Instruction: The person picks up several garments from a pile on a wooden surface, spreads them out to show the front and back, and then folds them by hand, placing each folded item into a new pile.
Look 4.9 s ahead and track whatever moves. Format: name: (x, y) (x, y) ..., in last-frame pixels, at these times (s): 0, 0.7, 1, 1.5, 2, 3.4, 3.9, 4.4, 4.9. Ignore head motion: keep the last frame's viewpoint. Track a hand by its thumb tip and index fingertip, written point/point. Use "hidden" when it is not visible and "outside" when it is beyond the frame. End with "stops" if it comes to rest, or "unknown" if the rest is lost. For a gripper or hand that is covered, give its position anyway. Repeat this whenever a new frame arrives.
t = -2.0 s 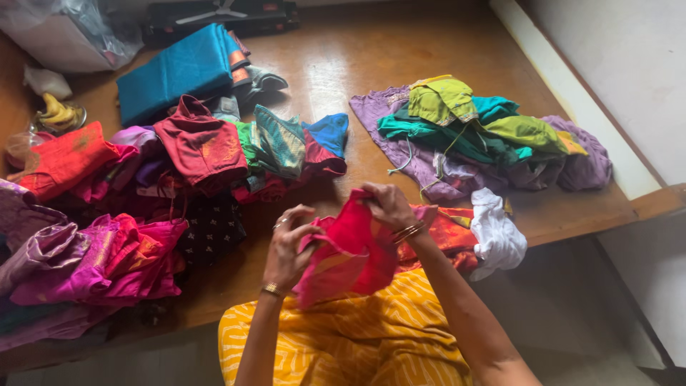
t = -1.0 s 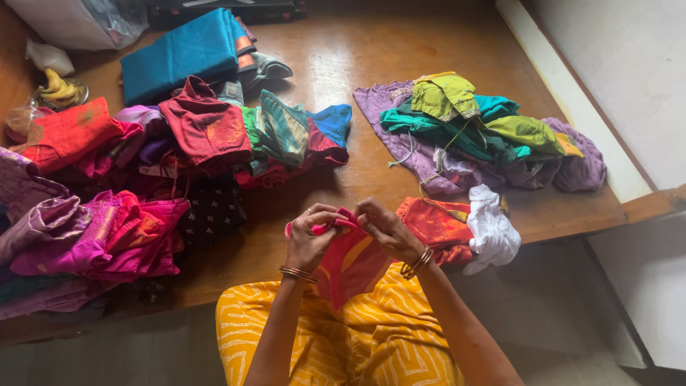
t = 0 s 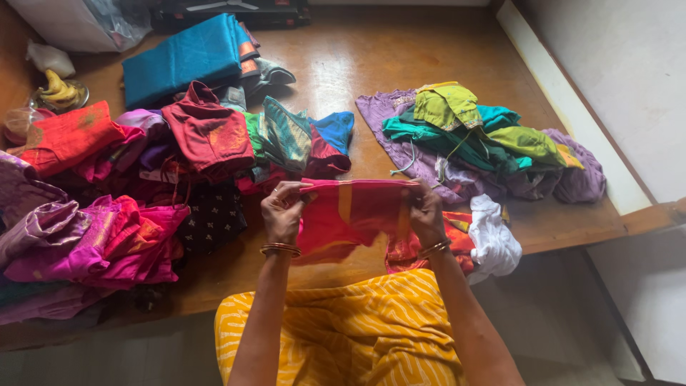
pink blouse with gold stripes: (352, 218) (381, 221) (378, 181) (371, 234) (354, 254) (207, 131) (208, 127) stops
red-orange brocade blouse: (450, 241) (450, 241) (450, 241) (450, 241) (450, 241) (450, 241) (421, 216) (422, 221) (387, 182)
left hand: (313, 193)/(310, 184) (397, 261)/(360, 195) (395, 236)/(371, 203) (361, 237)/(369, 228) (357, 248)/(363, 221) (214, 153)/(211, 156) (212, 159)/(220, 151) (261, 194)/(258, 195) (370, 222)/(339, 193)
right hand: (404, 191)/(401, 191) (402, 167)/(411, 156) (406, 156)/(431, 125) (405, 139)/(418, 107) (368, 258)/(354, 218) (416, 251)/(414, 231) (429, 234)/(437, 214) (425, 231)/(417, 222) (412, 195)/(403, 171)

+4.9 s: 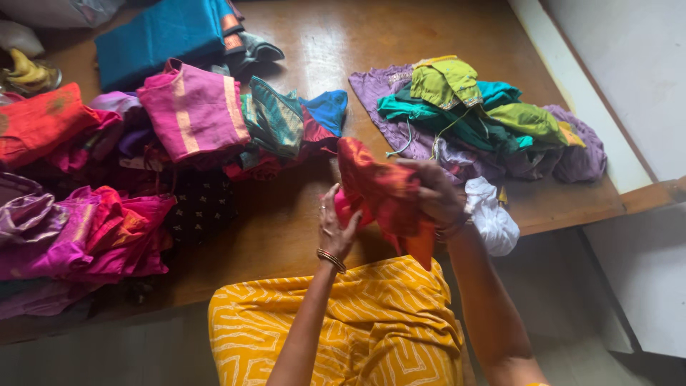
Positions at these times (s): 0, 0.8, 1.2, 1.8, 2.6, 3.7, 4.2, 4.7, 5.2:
red-orange brocade blouse: (384, 195) outside outside (378, 375) (383, 335) outside outside outside outside
left hand: (366, 216)/(333, 185) (314, 244)/(324, 231) (331, 255)/(336, 252) (270, 259)/(267, 237) (279, 213)/(271, 205) (320, 236)/(313, 214) (323, 256)/(326, 237) (333, 255)/(342, 243) (347, 234)/(353, 223)
right hand: (411, 189)/(401, 164) (422, 186)/(424, 157) (382, 249)/(380, 221) (458, 185)/(453, 171) (508, 177)/(504, 165) (438, 188)/(444, 177) (429, 166)/(434, 157) (384, 193)/(387, 187) (350, 213)/(352, 204)

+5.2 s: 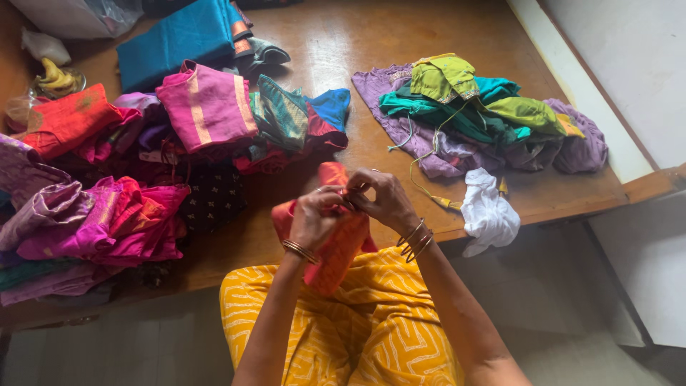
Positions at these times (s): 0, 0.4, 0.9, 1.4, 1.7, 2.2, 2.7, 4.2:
red-orange brocade blouse: (332, 238) (329, 240) (326, 246) (329, 247) (334, 250) (339, 248) (342, 264) (304, 304)
left hand: (347, 215)/(352, 205) (318, 210)/(327, 197) (324, 217)/(329, 206) (327, 222)/(327, 210) (328, 223)/(330, 212) (307, 222)/(298, 208) (342, 240)/(341, 239) (282, 301)/(285, 299)
right hand: (348, 196)/(350, 187) (365, 210)/(364, 201) (352, 235)/(353, 218) (350, 245)/(355, 230) (357, 247)/(353, 233) (369, 240)/(367, 234) (363, 238)/(355, 236) (339, 265)/(335, 263)

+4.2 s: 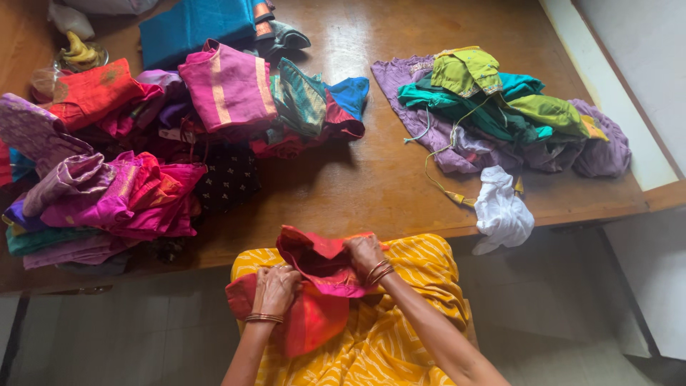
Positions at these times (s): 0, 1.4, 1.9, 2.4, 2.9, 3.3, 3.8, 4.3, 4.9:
red-orange brocade blouse: (314, 287) (354, 233) (352, 228) (389, 184) (360, 194) (369, 191) (383, 130) (359, 209) (357, 222)
left hand: (293, 284)/(296, 281) (338, 214)/(339, 208) (342, 207)/(341, 201) (326, 204)/(320, 192) (316, 178)/(314, 160) (316, 165)/(307, 156) (319, 138)/(324, 133) (319, 239)/(322, 237) (397, 297)/(406, 256)
right hand: (350, 252)/(346, 249) (383, 189)/(375, 185) (400, 192)/(394, 183) (455, 124)/(459, 111) (465, 133)/(462, 124) (466, 151)/(468, 147) (476, 112)/(480, 109) (406, 255)/(401, 249) (363, 193)/(368, 197)

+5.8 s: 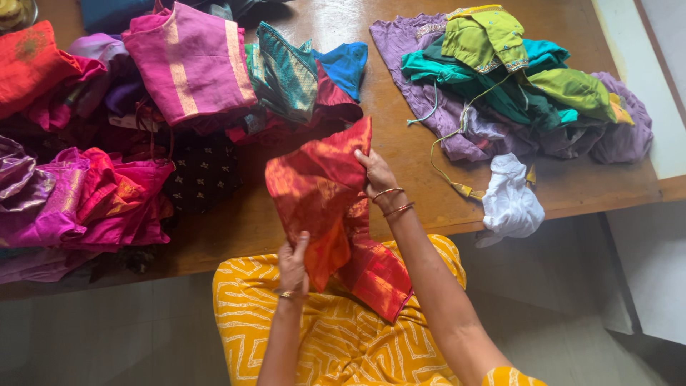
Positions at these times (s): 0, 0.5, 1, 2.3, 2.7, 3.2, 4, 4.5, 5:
red-orange brocade blouse: (330, 209) (349, 236) (355, 230) (350, 223) (342, 235) (368, 184) (366, 205) (348, 231) (354, 249)
left hand: (307, 239)/(307, 229) (355, 292)/(355, 284) (369, 281)/(378, 272) (322, 252)/(301, 243) (304, 252)/(289, 244) (242, 213)/(231, 181) (277, 199)/(280, 174) (337, 210)/(333, 190) (348, 231)/(348, 218)
right hand: (356, 151)/(350, 144) (359, 206)/(370, 194) (372, 236)/(385, 197) (340, 275)/(345, 241) (375, 224)/(368, 220) (483, 133)/(480, 130) (434, 139)/(446, 141) (385, 194)/(390, 186) (398, 176)/(405, 174)

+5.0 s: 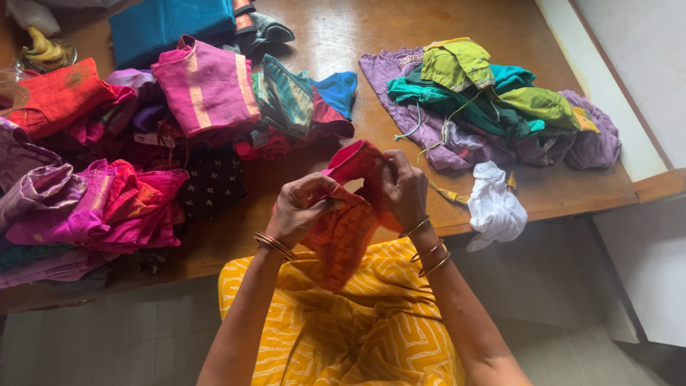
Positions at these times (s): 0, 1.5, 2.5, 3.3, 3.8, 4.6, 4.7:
red-orange brocade blouse: (345, 220) (341, 227) (340, 213) (382, 178) (347, 157) (378, 214) (372, 245)
left hand: (339, 202)/(338, 191) (313, 184)/(314, 175) (284, 185)/(280, 174) (347, 246)/(327, 208) (288, 212)/(292, 184) (369, 241)/(375, 232) (366, 238)/(371, 223)
right hand: (378, 159)/(384, 158) (380, 244)/(399, 234) (418, 210)/(414, 206) (450, 110)/(457, 90) (439, 102)/(450, 75) (385, 115)/(386, 95) (377, 165)/(355, 156)

